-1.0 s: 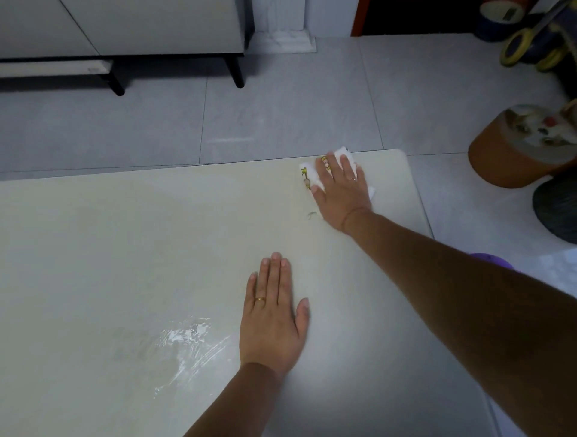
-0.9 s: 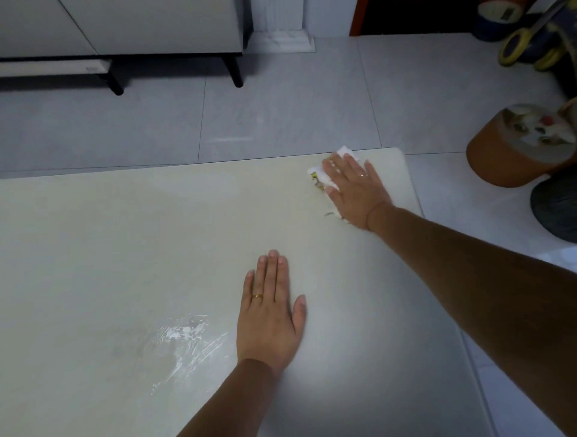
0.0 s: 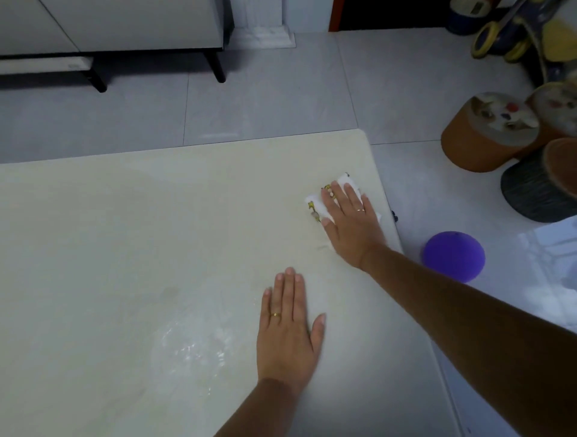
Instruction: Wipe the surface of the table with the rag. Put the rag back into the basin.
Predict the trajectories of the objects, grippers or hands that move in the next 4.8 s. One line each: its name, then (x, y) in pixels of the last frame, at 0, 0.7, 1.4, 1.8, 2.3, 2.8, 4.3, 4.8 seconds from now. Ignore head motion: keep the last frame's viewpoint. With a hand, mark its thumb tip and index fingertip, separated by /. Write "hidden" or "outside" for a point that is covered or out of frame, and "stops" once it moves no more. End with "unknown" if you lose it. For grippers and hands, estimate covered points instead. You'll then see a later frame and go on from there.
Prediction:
white rag with giraffe print: (342, 208) (382, 270) (365, 346) (391, 388) outside outside hidden hidden
left hand: (318, 312)/(296, 278) (318, 312)/(293, 276) (322, 393)/(297, 349) (326, 406)/(297, 356) outside/(314, 436) outside/(315, 435) unknown
right hand: (327, 216)/(327, 189) (359, 272)/(373, 241) (345, 362)/(355, 319) (364, 398)/(381, 357) outside/(391, 425) outside unknown

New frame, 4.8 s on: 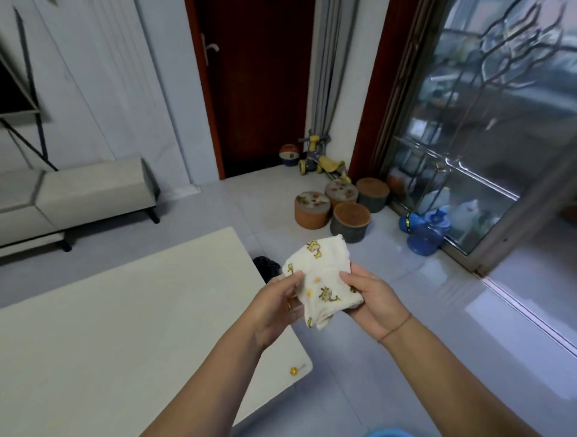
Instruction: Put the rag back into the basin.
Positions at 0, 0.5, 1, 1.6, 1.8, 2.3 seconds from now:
white rag with giraffe print: (321, 280) (414, 346) outside outside outside outside
left hand: (305, 275)/(305, 278) (395, 326)/(397, 314) outside outside outside outside
right hand: (336, 275)/(324, 258) (455, 350)/(445, 350) outside outside outside outside

